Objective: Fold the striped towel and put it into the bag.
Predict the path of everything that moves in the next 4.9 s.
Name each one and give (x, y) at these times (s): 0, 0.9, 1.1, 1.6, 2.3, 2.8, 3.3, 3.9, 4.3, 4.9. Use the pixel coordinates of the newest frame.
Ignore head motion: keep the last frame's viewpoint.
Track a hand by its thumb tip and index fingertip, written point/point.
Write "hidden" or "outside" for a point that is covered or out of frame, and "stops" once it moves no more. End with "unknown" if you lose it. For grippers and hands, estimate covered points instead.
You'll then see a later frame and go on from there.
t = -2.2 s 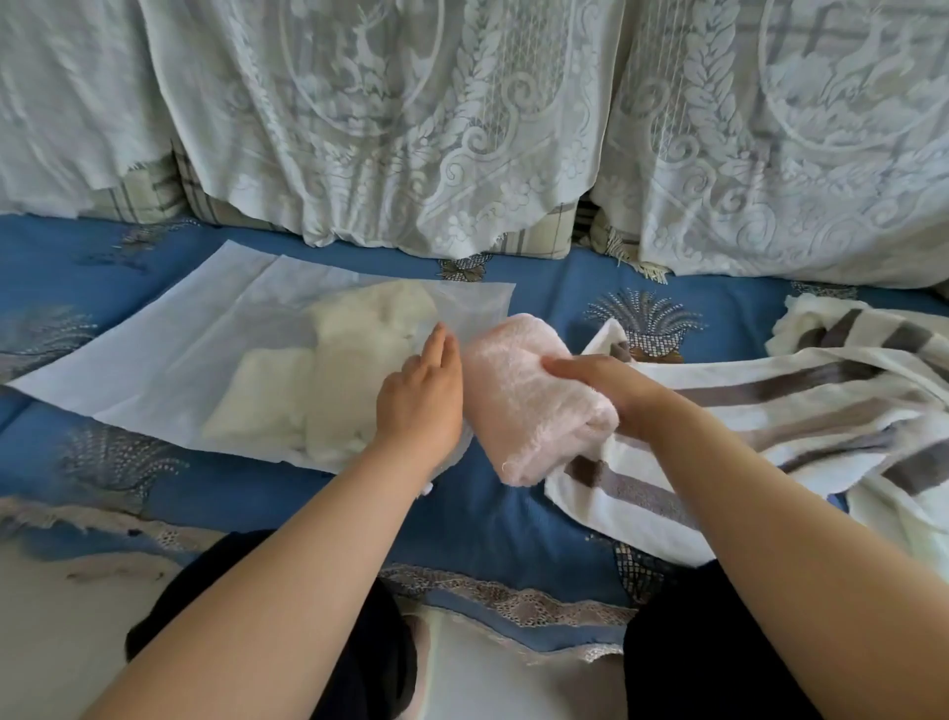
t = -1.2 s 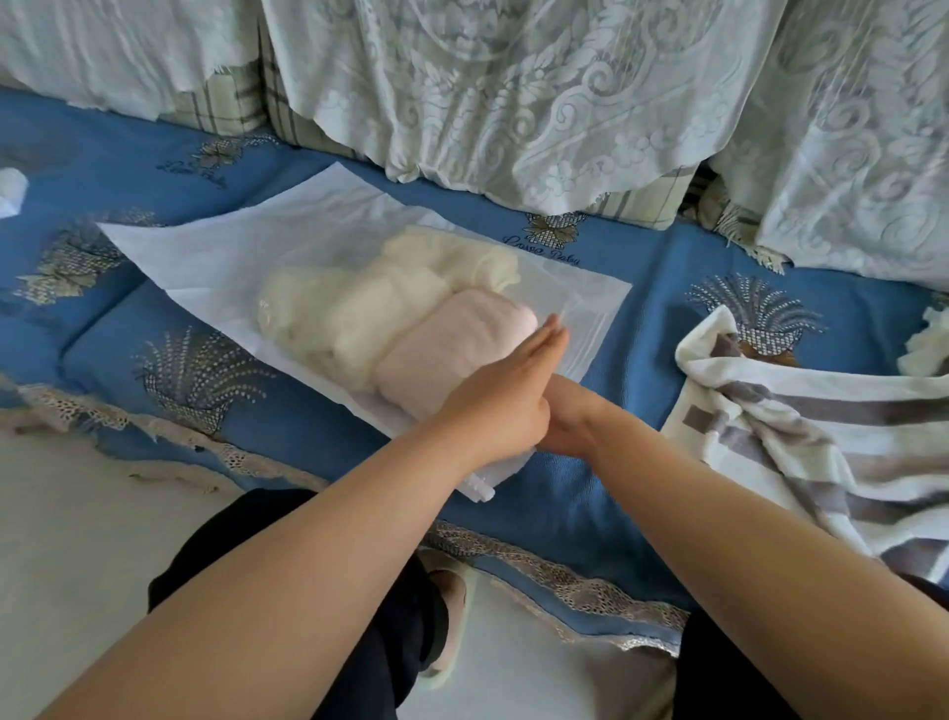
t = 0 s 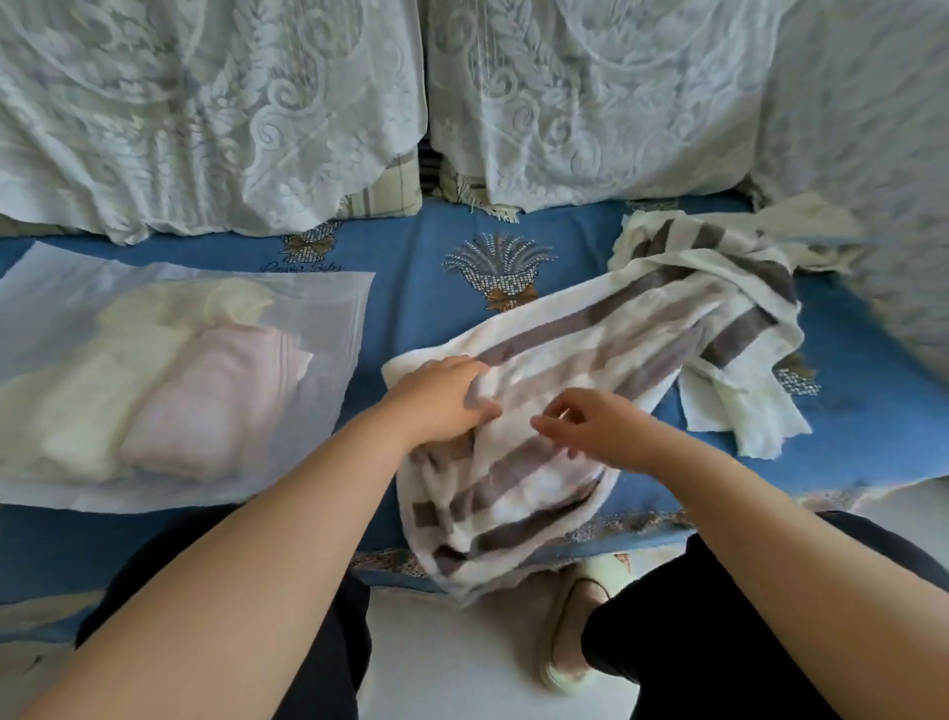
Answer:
brown and white striped towel: (578, 371) (558, 400) (514, 385) (529, 408) (512, 357) (527, 376) (523, 377) (515, 397) (510, 406) (503, 379)
left hand: (501, 405)/(487, 365) (511, 347)/(509, 347) (390, 267)/(385, 262) (522, 379)/(522, 302) (412, 297)/(354, 231) (425, 314)/(398, 275) (410, 292)/(404, 285) (521, 346)/(554, 322) (521, 324)/(529, 321) (457, 278)/(466, 270)
right hand: (531, 425)/(546, 428) (521, 354)/(539, 344) (603, 288)/(631, 303) (498, 338)/(491, 344) (629, 296)/(635, 297) (588, 346)/(589, 342) (591, 364)/(585, 378) (554, 295)/(519, 321) (530, 376)/(520, 344) (584, 318)/(587, 329)

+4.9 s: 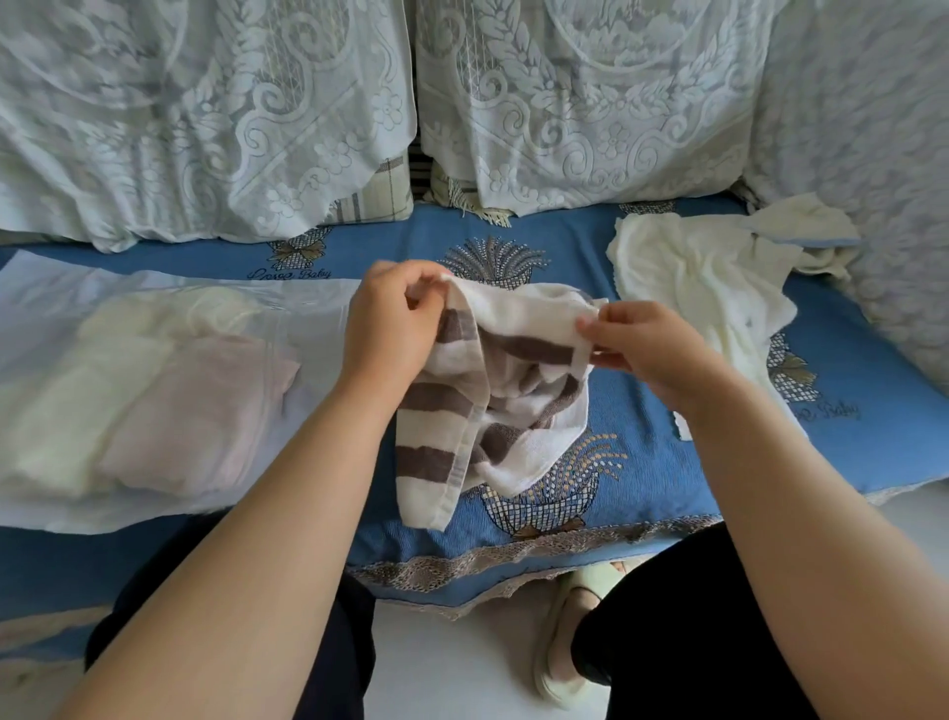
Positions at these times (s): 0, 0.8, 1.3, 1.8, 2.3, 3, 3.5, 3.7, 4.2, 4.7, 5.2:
brown and white striped towel: (494, 386) (496, 421) (497, 427) (549, 455) (410, 474) (543, 403) (640, 427) (575, 409) (543, 129) (529, 395) (534, 412)
left hand: (440, 287)/(450, 278) (518, 321)/(502, 325) (538, 347)/(496, 359) (331, 283)/(268, 339) outside (170, 162)/(162, 170) (238, 275)/(200, 293) (238, 240)/(231, 278) (154, 46)/(211, 83) (346, 460)/(333, 467) (417, 413)/(389, 370)
right hand: (573, 326)/(575, 337) (535, 327)/(520, 329) (563, 319)/(559, 342) (813, 143)/(766, 200) (924, 161)/(851, 196) outside outside/(873, 198) (832, 183)/(778, 217) (932, 0)/(901, 41) (699, 430)/(736, 452) (667, 412)/(718, 402)

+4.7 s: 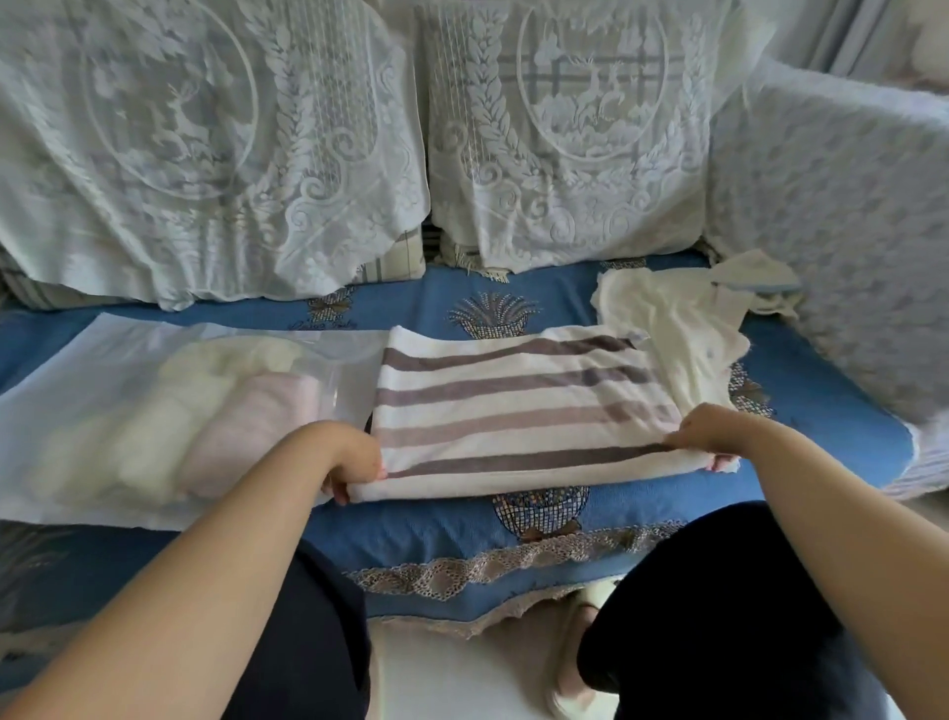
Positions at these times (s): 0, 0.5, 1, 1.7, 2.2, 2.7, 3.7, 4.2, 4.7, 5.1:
brown and white striped towel: (526, 413) (531, 430) (525, 421) (477, 431) (483, 433) (549, 463) (533, 426) (536, 405) (527, 404) (519, 418)
left hand: (379, 469)/(367, 478) (435, 431)/(412, 398) (508, 495)/(510, 440) (492, 400)/(475, 371) (486, 386)/(452, 371) (509, 387)/(491, 360) (471, 317)/(474, 298) (456, 326)/(459, 315) (427, 365)/(438, 351) (431, 357)/(424, 364)
right hand: (667, 440)/(697, 455) (642, 427)/(686, 420) (643, 382)/(631, 375) (488, 455)/(468, 415) (548, 411)/(566, 415) (603, 444)/(602, 432) (582, 400)/(588, 384) (649, 335)/(662, 337) (635, 398)/(640, 386) (611, 483)/(600, 466)

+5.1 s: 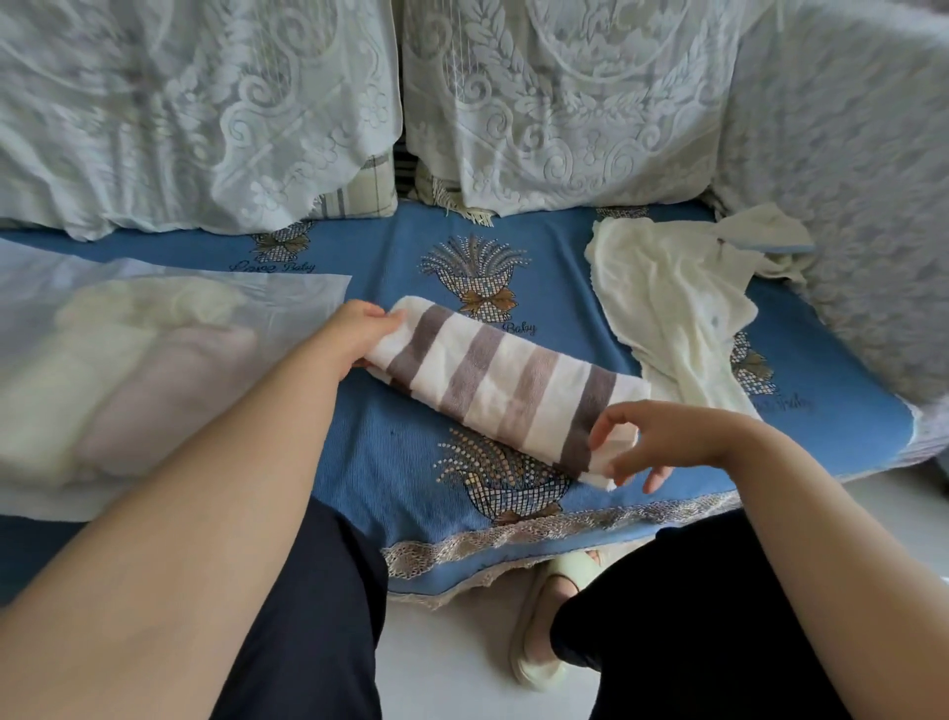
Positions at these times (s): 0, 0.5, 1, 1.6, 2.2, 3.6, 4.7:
brown and white striped towel: (501, 389) (507, 395) (497, 388) (540, 400) (546, 391) (424, 340) (274, 433)
translucent plastic zip bag: (130, 371) (130, 371) (130, 371) (130, 371) (130, 371) (39, 387) (2, 404)
left hand: (400, 312)/(392, 320) (434, 331)/(394, 320) (400, 327)/(367, 339) (525, 386)/(500, 292) (529, 378)/(517, 368) (323, 313)/(328, 346) (225, 416)/(240, 323)
right hand: (604, 470)/(592, 449) (585, 392)/(611, 384) (482, 351)/(473, 319) (559, 338)/(551, 321) (521, 325)/(526, 349) (437, 318)/(415, 331) (235, 408)/(244, 404)

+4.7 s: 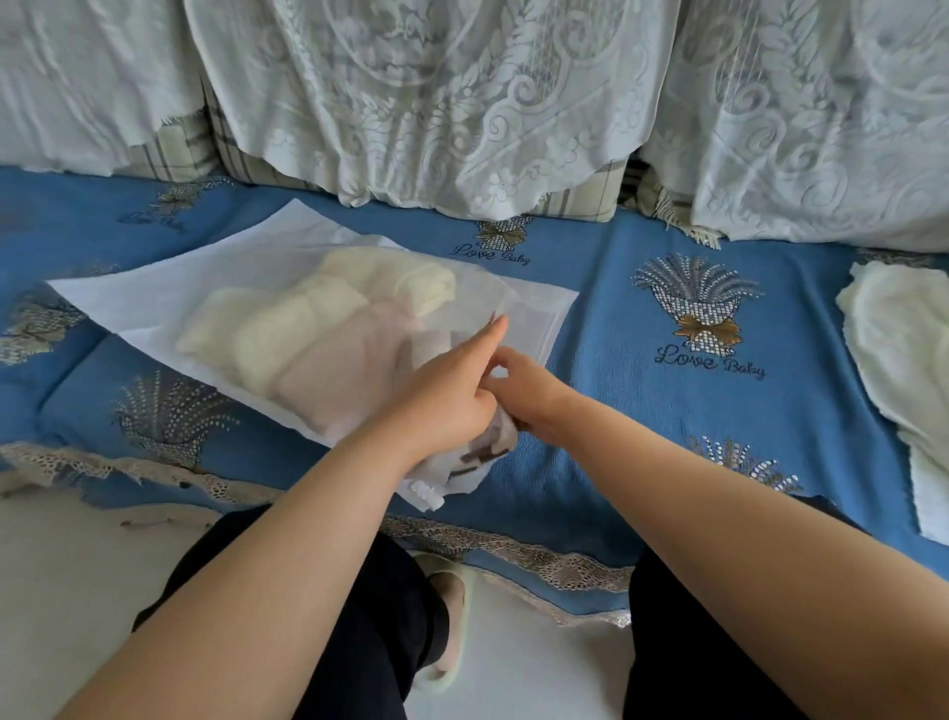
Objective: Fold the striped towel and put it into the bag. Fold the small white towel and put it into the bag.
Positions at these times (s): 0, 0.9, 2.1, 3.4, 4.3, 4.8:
brown and white striped towel: (467, 408) (516, 352) (437, 291) stops
small white towel: (908, 379) (908, 379) (908, 379) (777, 423) (761, 391) (732, 476)
translucent plastic zip bag: (319, 334) (312, 343) (313, 337) (389, 342) stops
left hand: (475, 388)/(505, 308) (479, 374)/(503, 316) (495, 361)/(519, 285) (729, 430)/(709, 442) (692, 335)/(706, 329) (734, 379)/(712, 414)
right hand: (469, 382)/(476, 379) (545, 351)/(577, 350) (581, 383)/(560, 367) (758, 432)/(764, 465) outside (910, 600)/(875, 617)

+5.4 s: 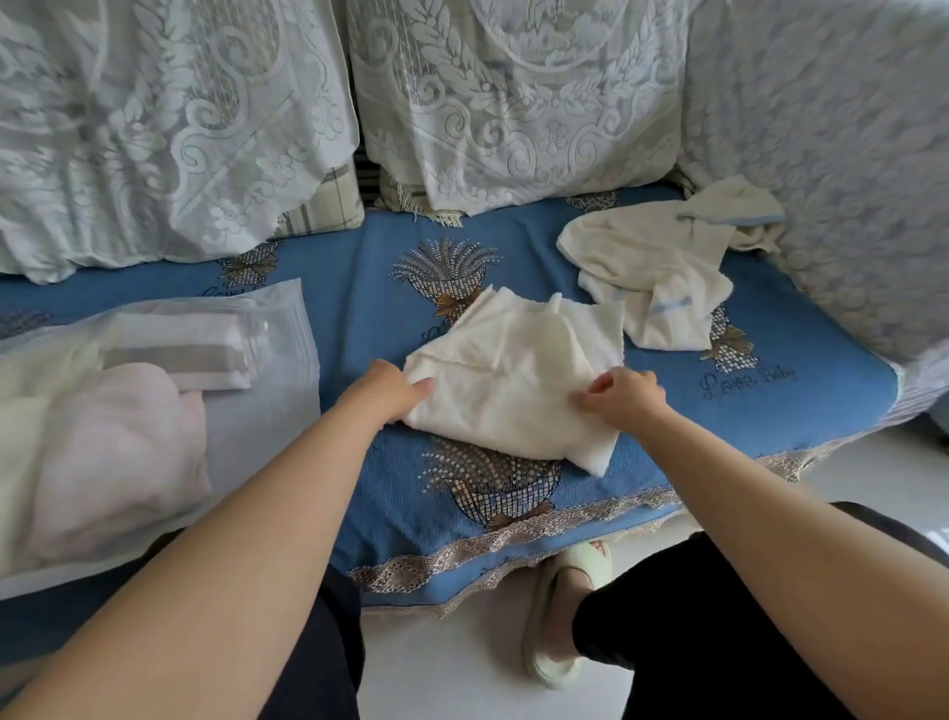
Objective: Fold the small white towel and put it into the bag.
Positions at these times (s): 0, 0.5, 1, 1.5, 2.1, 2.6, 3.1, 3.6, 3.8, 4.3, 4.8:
small white towel: (519, 379) (492, 425) (499, 435) (496, 416) (495, 422) (470, 276) (460, 359) (479, 359) (481, 413) stops
left hand: (430, 379)/(386, 384) (386, 435)/(354, 424) (450, 371)/(446, 381) (440, 317)/(430, 333) (449, 325)/(441, 342) (321, 207)/(324, 224) (328, 223)/(314, 188) (353, 392)/(382, 373) (368, 492)/(388, 470) (461, 415)/(461, 379) (390, 367)/(388, 349)
right hand: (574, 394)/(592, 397) (566, 460)/(591, 426) (589, 363)/(593, 372) (600, 345)/(601, 354) (576, 357)/(586, 368) (597, 207)/(609, 228) (581, 250)/(586, 257) (580, 373)/(591, 358) (584, 478)/(587, 456) (468, 412)/(457, 376) (562, 348)/(592, 316)

